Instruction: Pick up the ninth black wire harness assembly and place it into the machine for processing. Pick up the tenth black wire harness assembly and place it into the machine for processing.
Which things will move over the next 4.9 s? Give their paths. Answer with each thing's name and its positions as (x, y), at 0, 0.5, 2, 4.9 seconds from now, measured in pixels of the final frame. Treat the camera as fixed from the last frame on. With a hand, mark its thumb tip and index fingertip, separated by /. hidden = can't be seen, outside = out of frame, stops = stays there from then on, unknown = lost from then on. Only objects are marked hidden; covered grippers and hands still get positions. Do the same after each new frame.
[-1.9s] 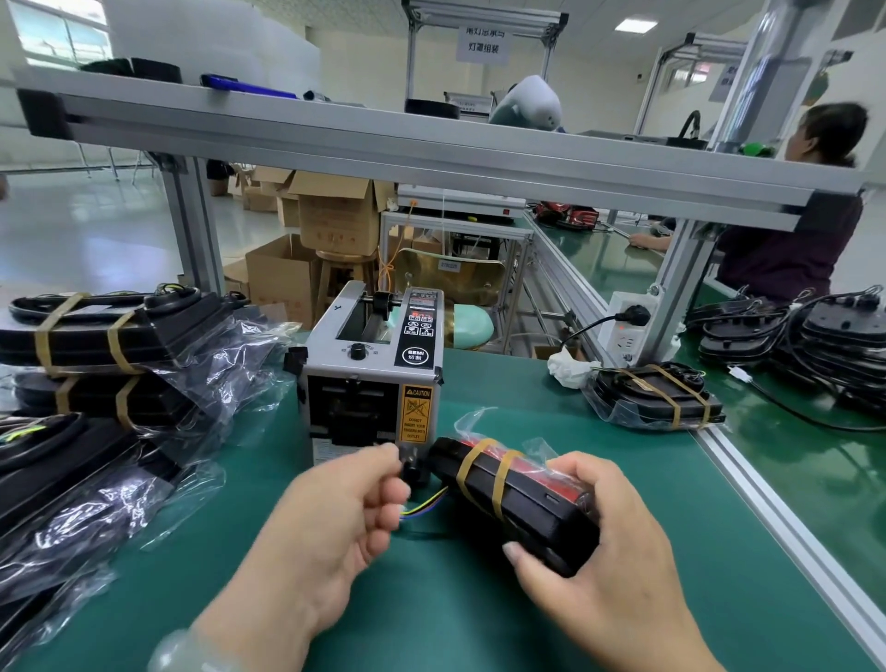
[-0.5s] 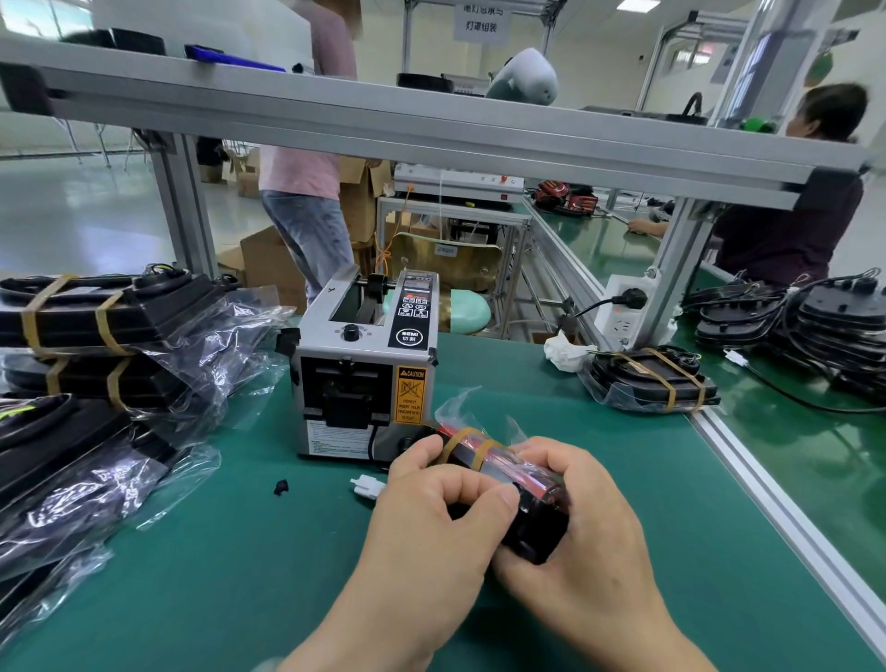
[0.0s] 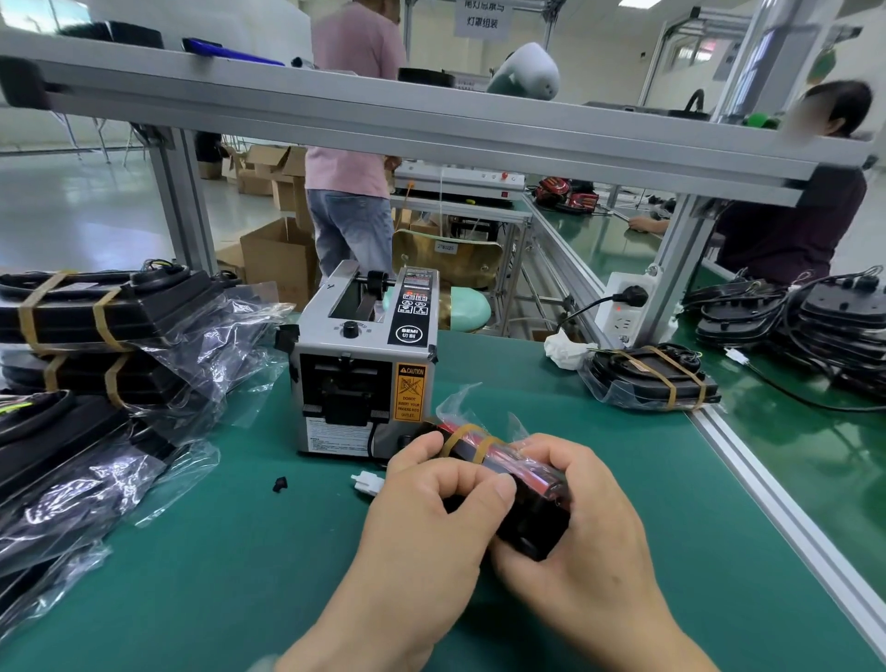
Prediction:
black wire harness assembly with rubber bands and plastic wrap: (505, 489) (503, 490) (482, 518) (57, 335)
left hand: (507, 476)/(525, 488) (516, 485)/(526, 483) (393, 431)/(419, 432) (251, 429)/(261, 392)
right hand: (488, 527)/(514, 452) (485, 528)/(511, 454) (572, 535)/(570, 441) (616, 446)/(605, 453)

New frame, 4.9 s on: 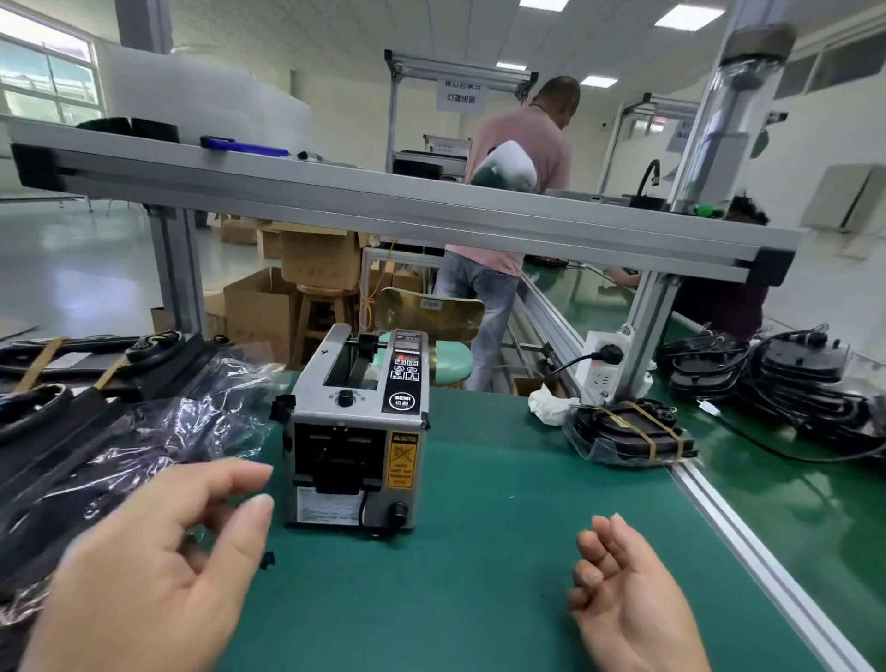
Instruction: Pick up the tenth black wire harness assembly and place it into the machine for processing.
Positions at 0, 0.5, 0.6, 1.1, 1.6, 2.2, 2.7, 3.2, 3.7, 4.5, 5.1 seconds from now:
black wire harness assembly with rubber bands and plastic wrap: (630, 432) (630, 432) (630, 432) (607, 494) (577, 577) (528, 563) (518, 565) (508, 537) (511, 535) (507, 536) (496, 534)

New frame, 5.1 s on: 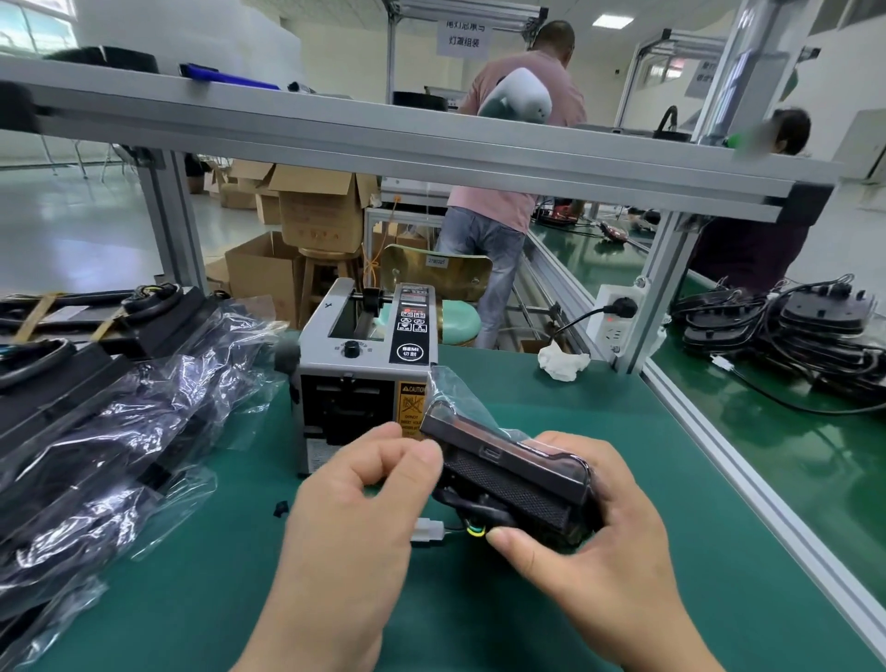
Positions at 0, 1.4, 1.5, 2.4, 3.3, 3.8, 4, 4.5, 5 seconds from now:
black wire harness assembly with rubber bands and plastic wrap: (509, 478) (505, 483) (505, 484) (512, 480) (510, 496) (495, 512) stops
left hand: (434, 439)/(449, 447) (484, 439)/(492, 469) (491, 439)/(494, 467) (490, 430)/(439, 372) (390, 430)/(398, 422) (447, 436)/(429, 463) (453, 444)/(444, 469) (343, 408)/(347, 415) (342, 393)/(344, 402)
right hand: (490, 535)/(522, 447) (485, 533)/(523, 448) (485, 532)/(523, 447) (495, 537)/(530, 455) (499, 550)/(525, 453) (498, 578)/(502, 476) (497, 583)/(501, 476) (496, 580)/(503, 474) (499, 572)/(505, 475)

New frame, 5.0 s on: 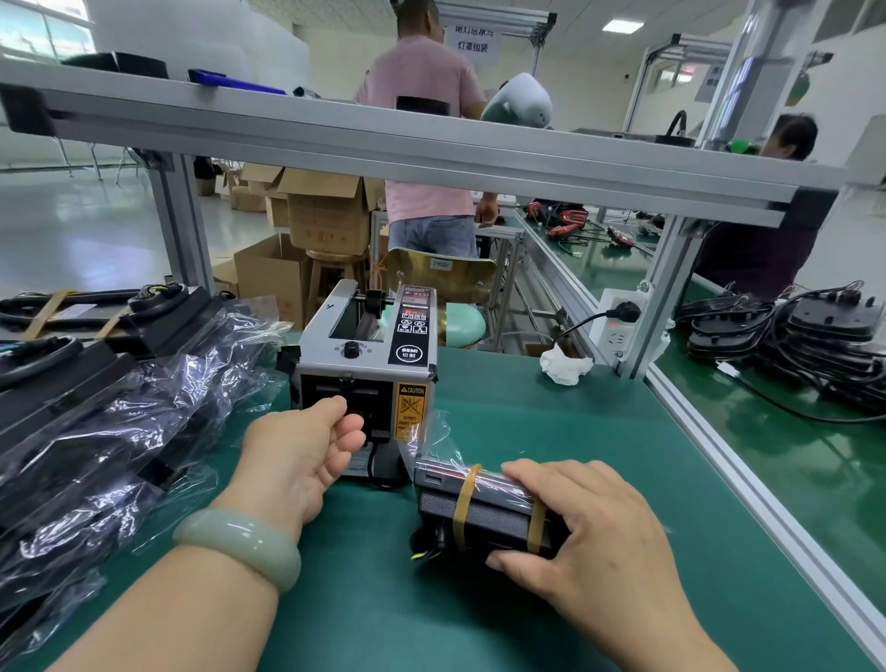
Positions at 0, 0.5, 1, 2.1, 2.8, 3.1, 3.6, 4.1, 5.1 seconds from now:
left hand: (342, 393)/(343, 402) (336, 408)/(334, 414) (335, 405)/(342, 407) (338, 400)/(346, 405) (342, 390)/(345, 403) (342, 395)/(350, 402) (363, 422)/(364, 431) (418, 465)/(431, 477) (419, 450)/(431, 474)

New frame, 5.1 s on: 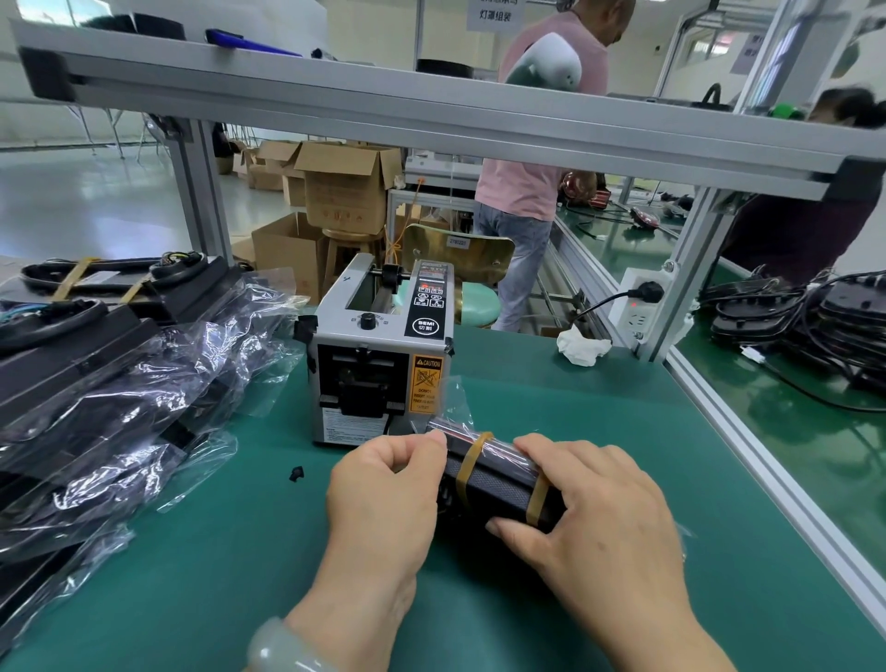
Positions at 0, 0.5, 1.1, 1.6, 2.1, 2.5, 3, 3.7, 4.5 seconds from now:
black wire harness assembly with rubber bands and plastic wrap: (498, 479) (498, 479) (497, 478) (497, 478) (496, 476) (498, 477) (511, 471) (507, 498) (508, 477)
left hand: (435, 421)/(446, 445) (436, 421)/(449, 448) (438, 421)/(443, 443) (442, 418)/(447, 442) (439, 422)/(413, 413) (411, 396)/(460, 417) (409, 408)/(440, 409) (413, 410)/(453, 408) (420, 392)/(449, 411)
right hand: (488, 549)/(515, 464) (488, 547)/(515, 462) (487, 540)/(516, 463) (486, 542)/(515, 465) (484, 546)/(513, 468) (487, 544)/(511, 456) (540, 549)/(546, 408) (574, 453)/(565, 473) (546, 567)/(529, 446)

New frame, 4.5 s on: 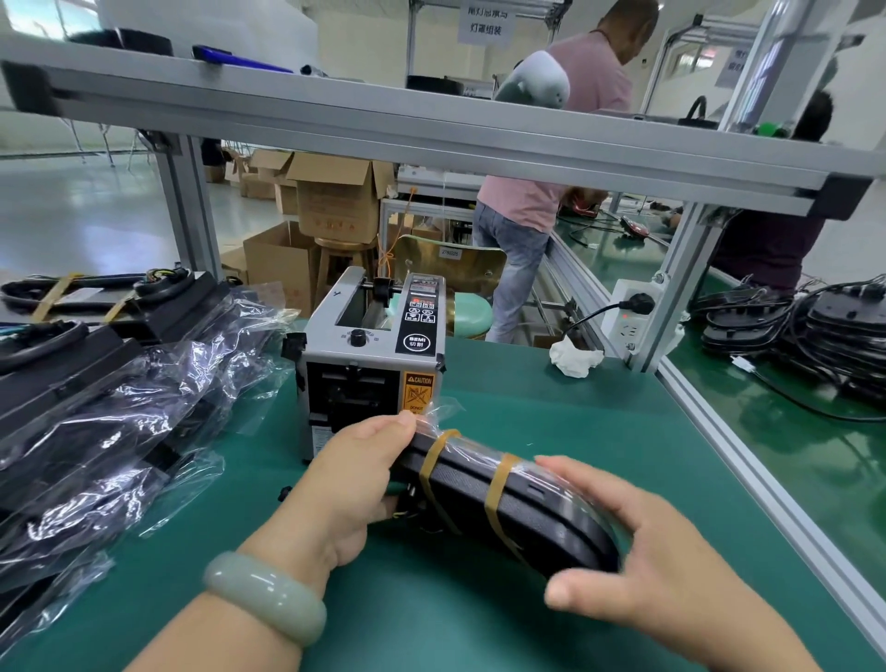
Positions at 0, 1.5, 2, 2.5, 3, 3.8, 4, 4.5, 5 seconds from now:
black wire harness assembly with rubber bands and plastic wrap: (501, 499) (511, 486) (499, 487) (503, 484) (502, 484) (498, 485) (505, 485) (505, 470) (519, 488)
left hand: (411, 410)/(441, 430) (413, 425)/(426, 450) (482, 460)/(507, 468) (491, 452)/(518, 464) (493, 454)/(512, 480) (502, 443)/(452, 426) (472, 438)/(448, 412) (490, 494)/(492, 412) (478, 527)/(498, 436)
right hand: (540, 595)/(522, 468) (537, 548)/(524, 472) (522, 548)/(520, 477) (521, 541)/(519, 469) (519, 542)/(520, 474) (515, 543)/(519, 474) (518, 548)/(520, 468) (538, 500)/(583, 451) (513, 573)/(529, 431)

